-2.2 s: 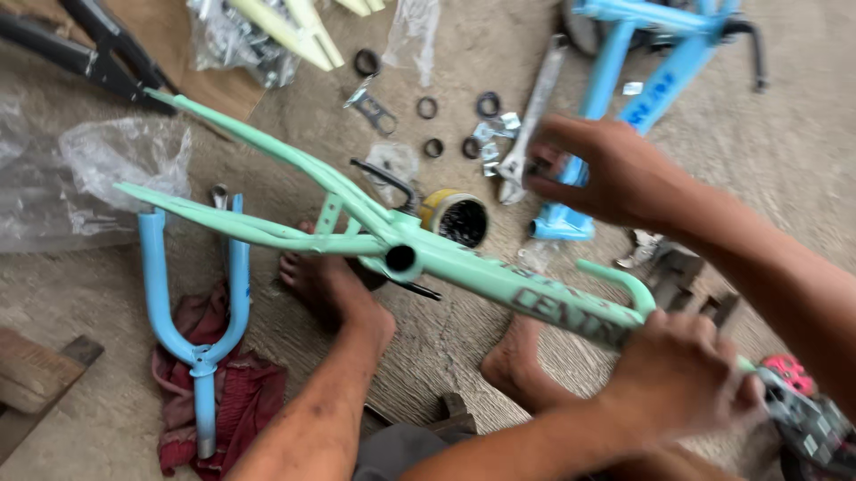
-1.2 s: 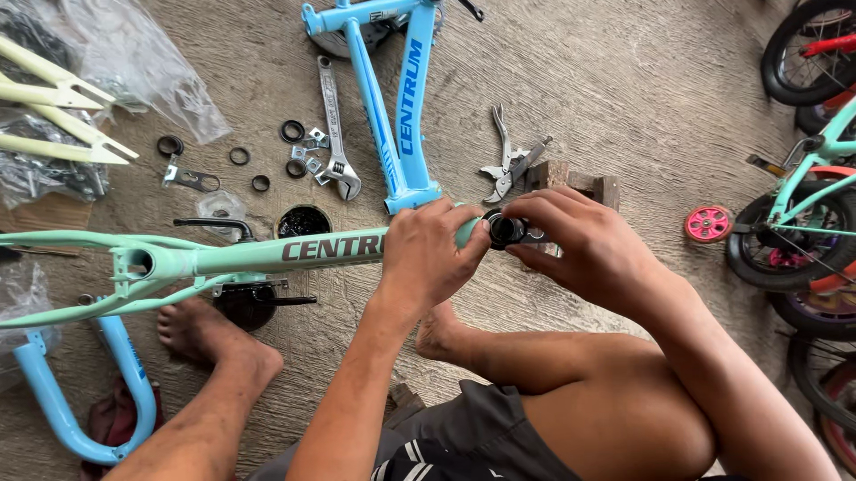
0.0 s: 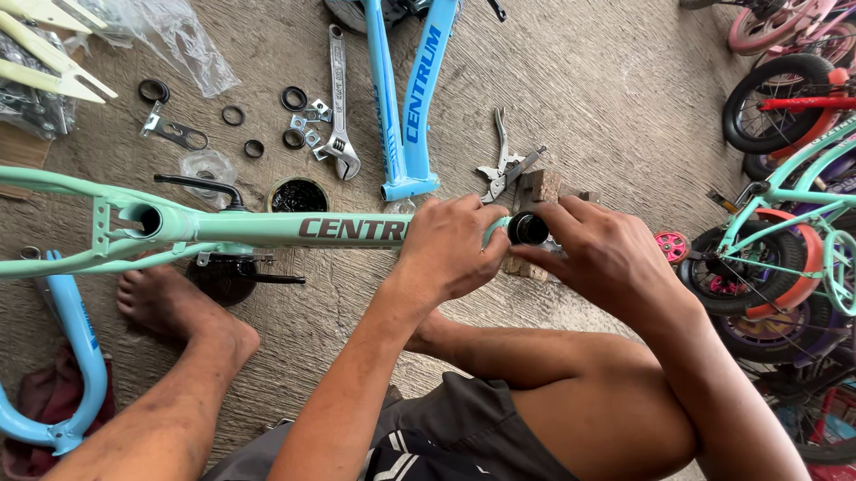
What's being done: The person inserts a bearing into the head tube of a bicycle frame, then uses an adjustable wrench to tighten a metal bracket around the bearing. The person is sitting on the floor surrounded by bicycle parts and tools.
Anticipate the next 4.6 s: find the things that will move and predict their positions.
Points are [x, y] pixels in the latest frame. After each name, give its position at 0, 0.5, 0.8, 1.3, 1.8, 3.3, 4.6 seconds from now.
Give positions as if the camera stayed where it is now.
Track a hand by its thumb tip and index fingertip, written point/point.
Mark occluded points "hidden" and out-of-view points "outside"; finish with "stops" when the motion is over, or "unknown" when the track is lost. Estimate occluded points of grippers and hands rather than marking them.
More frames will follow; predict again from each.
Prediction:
left hand: [501, 231]/[501, 214] [497, 230]/[500, 211] [496, 230]/[498, 209] [500, 230]/[499, 209] [514, 226]/[503, 216] [520, 235]/[504, 221] [520, 240]/[510, 223]
right hand: [521, 254]/[546, 223] [530, 259]/[542, 204] [533, 250]/[533, 211] [535, 256]/[535, 218] stops

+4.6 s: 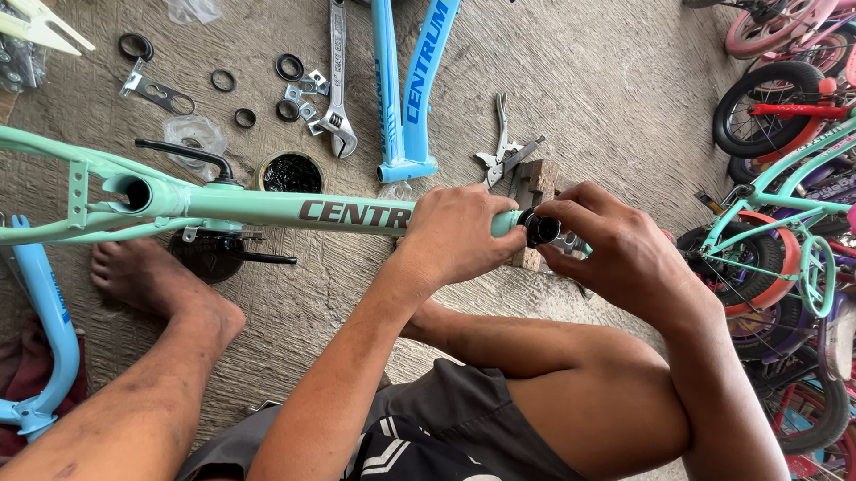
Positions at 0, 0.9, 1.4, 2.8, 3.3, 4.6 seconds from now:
right hand: [541, 254]/[540, 214] [533, 246]/[553, 221] [535, 250]/[556, 220] [540, 251]/[542, 208] [541, 250]/[538, 210] [546, 254]/[534, 208]

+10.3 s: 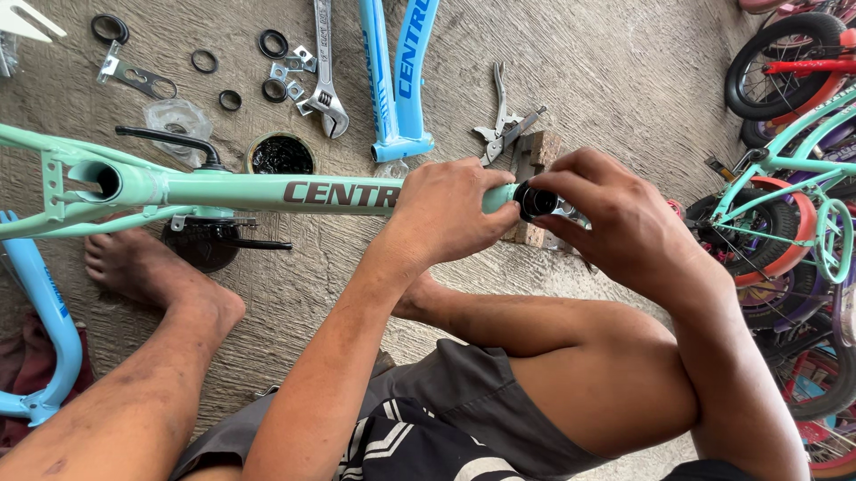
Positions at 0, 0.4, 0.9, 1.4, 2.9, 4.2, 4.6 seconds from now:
mint green bicycle frame: [258, 191] [257, 192] [255, 192] [254, 191] [250, 190] [221, 171] [222, 153]
black headset bearing ring: [538, 200] [536, 204] [536, 199] [533, 196] [532, 199] [449, 171] [451, 164]
silver metal bracket: [570, 211] [570, 215] [567, 208] [563, 207] [562, 210] [475, 178] [464, 169]
left hand: [514, 208]/[511, 182] [514, 210]/[510, 186] [509, 208]/[505, 181] [508, 208]/[504, 181] [513, 203]/[501, 183] [431, 173]/[440, 134] [457, 198]/[443, 140]
right hand: [539, 228]/[533, 186] [536, 230]/[524, 186] [534, 230]/[540, 170] [530, 220]/[549, 189] [527, 226]/[536, 183] [475, 175]/[448, 145] [461, 161]/[440, 136]

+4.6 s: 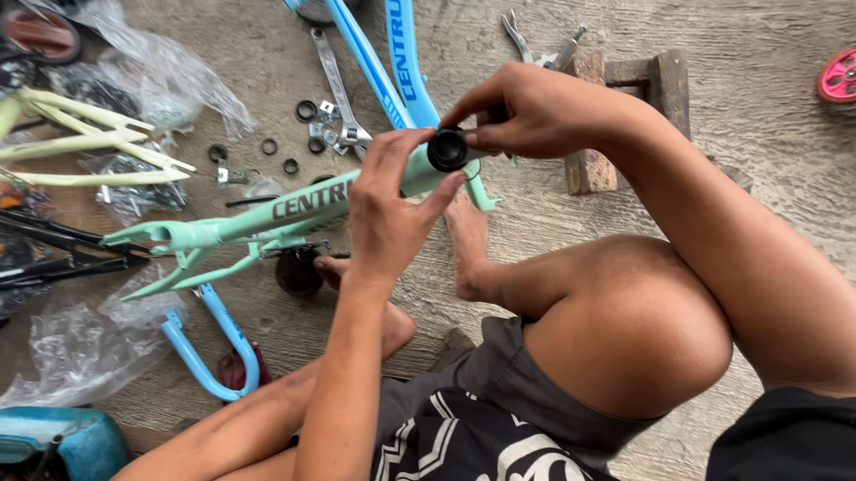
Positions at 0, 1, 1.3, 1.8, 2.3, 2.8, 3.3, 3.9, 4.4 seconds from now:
mint green bicycle frame: [265, 215] [276, 231] stops
black headset bearing ring: [448, 150] [469, 188] [473, 189] stops
silver metal bracket: [479, 146] [503, 186] [506, 187] stops
left hand: [466, 179]/[433, 132] [489, 208]/[461, 164] [492, 214]/[468, 164] [498, 213]/[466, 170] [496, 212]/[465, 173] [502, 207]/[465, 165] [499, 204]/[474, 161] [496, 201]/[467, 163] [505, 217]/[472, 159]
right hand: [468, 141]/[446, 126] [498, 181]/[473, 161] [500, 186]/[477, 163] [506, 187]/[480, 164] stops

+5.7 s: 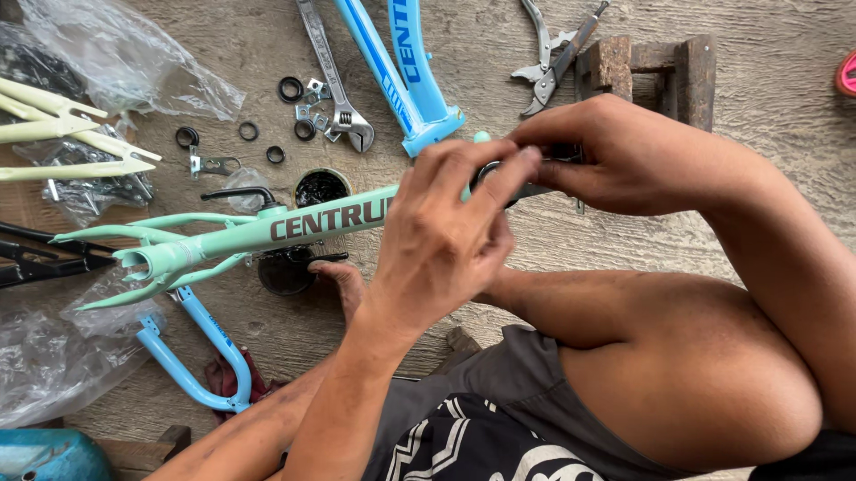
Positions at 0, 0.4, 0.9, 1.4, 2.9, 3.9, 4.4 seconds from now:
mint green bicycle frame: [263, 231] [262, 232] [263, 232] [262, 233] [258, 219] [290, 191] [279, 195]
black headset bearing ring: [495, 182] [500, 180] [500, 181] [498, 184] [485, 189] [513, 158] [527, 142]
silver metal bracket: [535, 184] [534, 178] [535, 179] [534, 179] [522, 186] [557, 151] [575, 133]
left hand: [496, 211]/[520, 162] [522, 197]/[503, 151] [521, 202]/[498, 149] [526, 215]/[487, 162] [509, 204]/[486, 159] [527, 135]/[521, 124] [535, 199]/[499, 107]
right hand: [530, 178]/[501, 152] [527, 179]/[499, 150] [530, 179]/[500, 150] [528, 179]/[502, 152] [515, 188]/[487, 159] [594, 122]/[571, 98] [582, 128]/[558, 103]

